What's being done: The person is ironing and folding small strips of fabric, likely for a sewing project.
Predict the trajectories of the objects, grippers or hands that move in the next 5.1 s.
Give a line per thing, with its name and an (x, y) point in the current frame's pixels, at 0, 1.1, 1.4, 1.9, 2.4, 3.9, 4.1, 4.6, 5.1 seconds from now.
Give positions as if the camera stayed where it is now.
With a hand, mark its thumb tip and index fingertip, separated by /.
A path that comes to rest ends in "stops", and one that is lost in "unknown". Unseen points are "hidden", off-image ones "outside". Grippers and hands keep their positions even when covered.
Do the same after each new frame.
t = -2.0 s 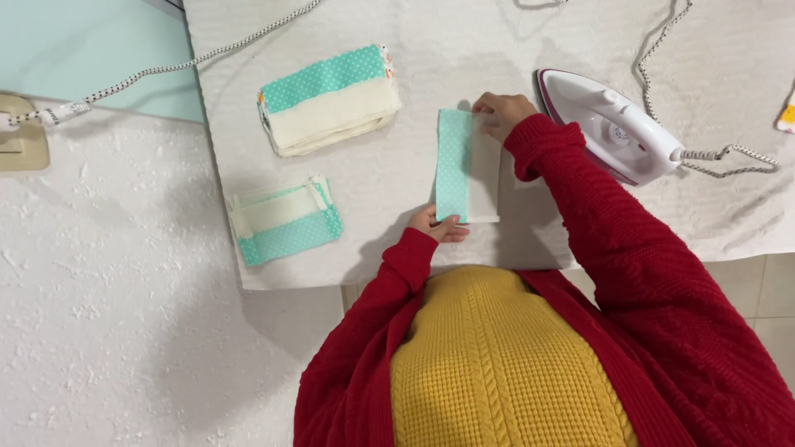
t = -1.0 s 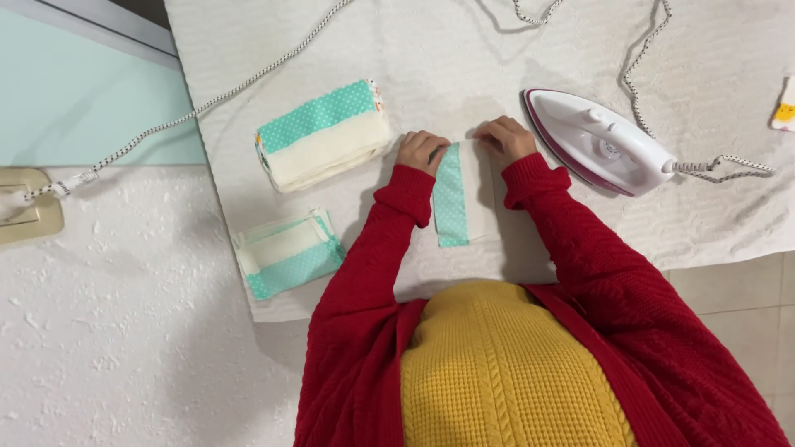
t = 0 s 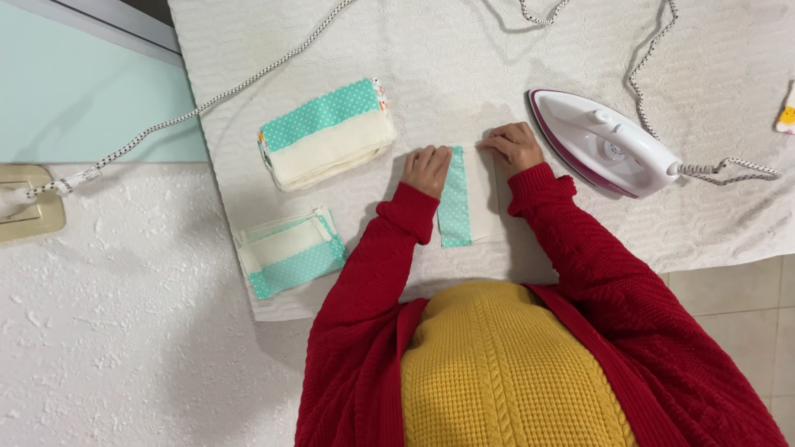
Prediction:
white and magenta iron: (602, 142) (592, 138) (552, 145) (540, 135) (512, 130) (546, 136) (565, 131) (478, 131) (474, 134)
left hand: (438, 165)/(448, 150) (471, 177)/(466, 144) (470, 175)/(463, 144) (463, 175)/(446, 143) (450, 179)/(432, 153) (448, 192)/(432, 154) (446, 190)/(430, 154) (412, 181)/(404, 168) (411, 182)/(402, 168)
right hand: (490, 149)/(483, 144) (562, 131)/(601, 117) (520, 158)/(550, 135) (511, 154)/(538, 129) (481, 147)/(511, 124) (520, 153)/(546, 127) (538, 138)/(564, 117) (447, 148)/(472, 124) (445, 151)/(469, 125)

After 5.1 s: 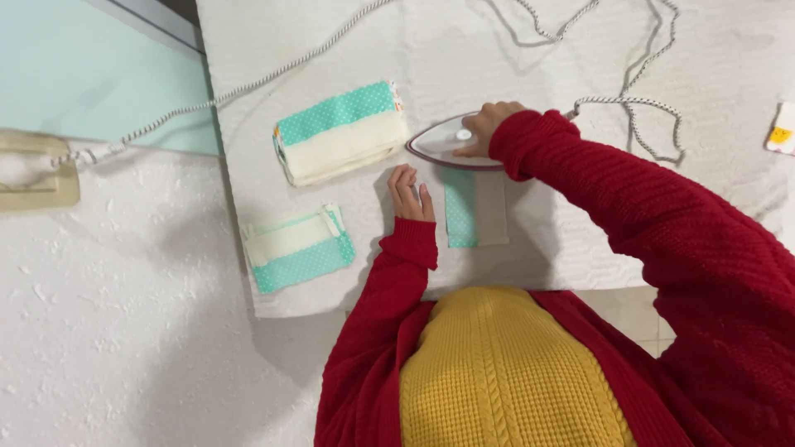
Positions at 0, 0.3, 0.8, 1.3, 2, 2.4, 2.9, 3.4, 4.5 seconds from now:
white and magenta iron: (483, 142) (486, 141) (492, 142) (547, 139) (487, 142) (490, 156) (497, 179) (506, 167) (493, 152)
left hand: (419, 186)/(412, 172) (421, 183)/(412, 166) (422, 185)/(413, 166) (421, 186)/(415, 168) (420, 186)/(413, 168) (403, 202)/(401, 176) (399, 208)/(395, 186) stops
right hand: (454, 157)/(478, 134) (457, 162)/(483, 139) (466, 161)/(485, 135) (520, 144)/(542, 127) (456, 154)/(479, 135) (461, 172)/(483, 154) (473, 203)/(498, 180) (479, 185)/(499, 165) (461, 162)/(487, 144)

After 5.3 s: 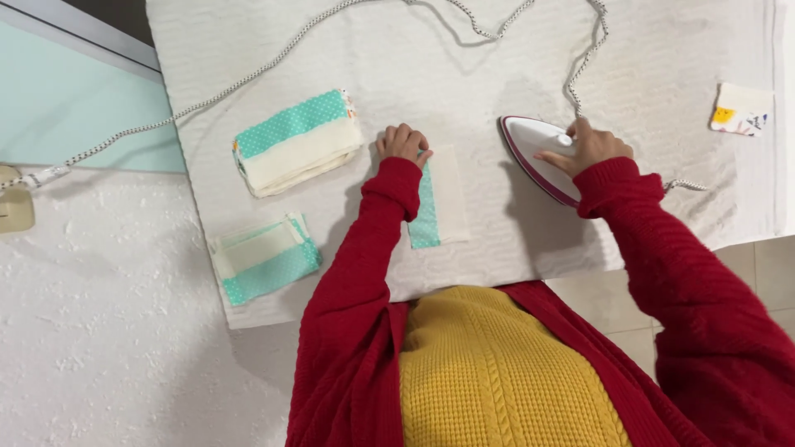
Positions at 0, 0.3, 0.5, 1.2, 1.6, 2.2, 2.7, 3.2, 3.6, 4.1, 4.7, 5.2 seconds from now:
white and magenta iron: (562, 160) (565, 173) (565, 173) (565, 173) (565, 173) (565, 173) (565, 173) (565, 173) (572, 164) (538, 183) (500, 192) (502, 199)
teal dotted and cream fabric strip: (435, 197) (428, 197) (411, 193) (276, 252) (260, 266) stops
teal dotted and cream fabric strip: (296, 138) (296, 138) (296, 138) (296, 138) (296, 138) (302, 143) (302, 144) (304, 138) (446, 180) (460, 193) stops
left hand: (428, 152)/(422, 148) (423, 158)/(419, 155) (391, 180)/(379, 174) (230, 248)/(218, 244) (342, 158)/(337, 148) (343, 151)/(340, 145) (342, 151)/(340, 148) (329, 135)/(327, 134) (473, 197)/(472, 197) (412, 193)/(390, 180) (412, 183)/(404, 183) (410, 180)/(402, 176)
right hand: (536, 158)/(575, 138) (481, 176)/(503, 142) (431, 220)/(430, 178) (314, 231)/(304, 194) (412, 227)/(416, 204) (449, 224)/(455, 205) (457, 224)/(461, 209) (468, 220)/(470, 209) (573, 170)/(596, 137) (533, 185)/(552, 166) (482, 197)/(516, 192) (489, 209)/(514, 196)

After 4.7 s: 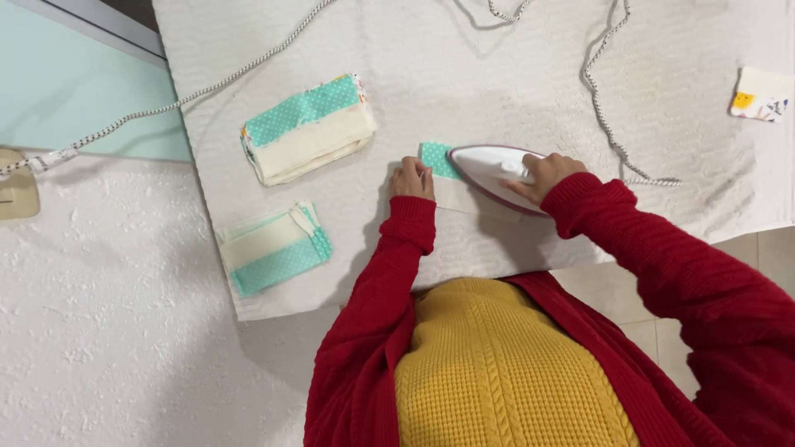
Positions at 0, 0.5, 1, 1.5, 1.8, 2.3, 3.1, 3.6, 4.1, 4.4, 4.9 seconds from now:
white and magenta iron: (519, 180) (521, 187) (529, 188) (547, 176) (507, 171) (490, 184) (593, 161) (595, 155) (565, 145) (542, 150) (533, 156)
teal dotted and cream fabric strip: (472, 184) (472, 184) (472, 184) (472, 184) (472, 184) (472, 184) (482, 182) (466, 143) (460, 194) (464, 206) (466, 202)
left hand: (428, 171)/(420, 171) (425, 168)/(417, 164) (425, 168)/(416, 164) (433, 167)/(422, 154) (432, 174)/(416, 155) (410, 176)/(406, 156) (433, 173)/(426, 172) (439, 128)/(440, 111) (473, 238)/(485, 222) (443, 213)/(452, 205) (451, 168)/(439, 156)
right hand: (500, 185)/(535, 179) (507, 198)/(533, 184) (516, 190)/(548, 185) (538, 180)/(565, 167) (490, 171)/(515, 162) (473, 190)/(498, 179) (584, 149)/(615, 147) (583, 145)/(618, 138) (550, 142)/(589, 131) (530, 149)/(567, 137) (530, 153)/(563, 144)

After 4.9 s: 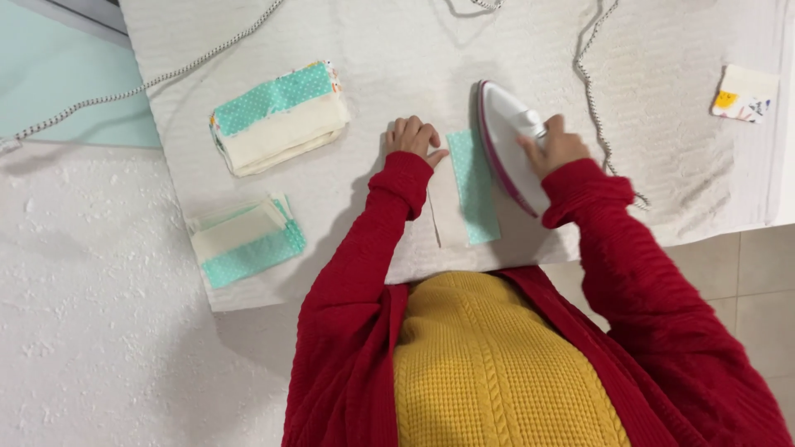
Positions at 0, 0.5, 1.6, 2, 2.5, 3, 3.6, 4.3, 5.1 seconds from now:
white and magenta iron: (523, 147) (577, 121) (577, 125) (577, 125) (577, 125) (577, 125) (578, 122) (554, 149) (527, 144)
left hand: (442, 159)/(431, 145) (441, 161)/(432, 146) (425, 161)/(434, 154) (423, 162)/(435, 153) (424, 164)/(434, 154) (419, 159)/(459, 148) (422, 158)/(468, 144) (427, 162)/(466, 145) (418, 162)/(433, 150)
right hand: (520, 143)/(552, 134) (578, 104)/(609, 101) (477, 151)/(474, 147) (480, 151)/(474, 147) (486, 151)/(480, 145) (487, 151)/(480, 144) (579, 118)/(611, 97) (547, 165)/(561, 141) (517, 162)/(526, 136)

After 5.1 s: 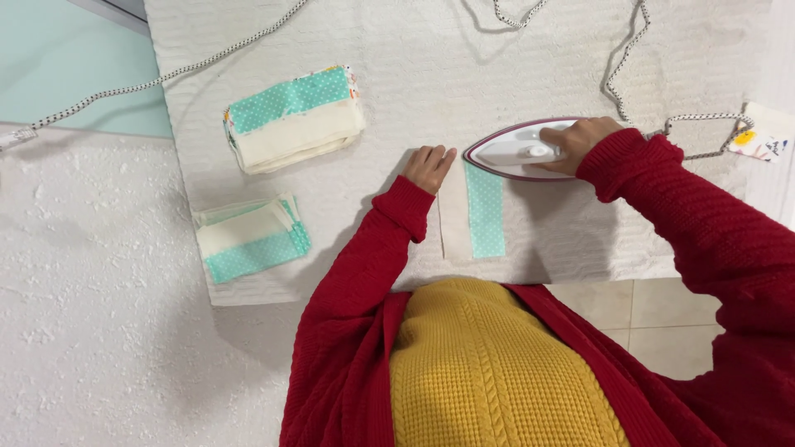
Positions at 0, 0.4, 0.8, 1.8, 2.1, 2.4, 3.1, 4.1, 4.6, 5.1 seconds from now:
white and magenta iron: (545, 150) (540, 145) (538, 143) (492, 143) (492, 139) (530, 142) (559, 140) (489, 131) (487, 131) (509, 131)
left hand: (433, 159)/(450, 149) (433, 158)/(450, 147) (431, 158)/(449, 146) (383, 193)/(384, 178) (379, 193)/(383, 179) (416, 182)/(419, 158) (428, 180)/(422, 148) (393, 196)/(377, 174) (390, 195)/(375, 173) (388, 190)/(380, 167)
right hand: (535, 167)/(545, 141) (528, 163)/(541, 135) (529, 163)/(538, 135) (481, 161)/(491, 135) (483, 153)/(488, 126) (521, 152)/(531, 128) (546, 151)/(561, 119) (480, 140)/(487, 109) (475, 141)/(486, 110) (494, 137)/(512, 109)

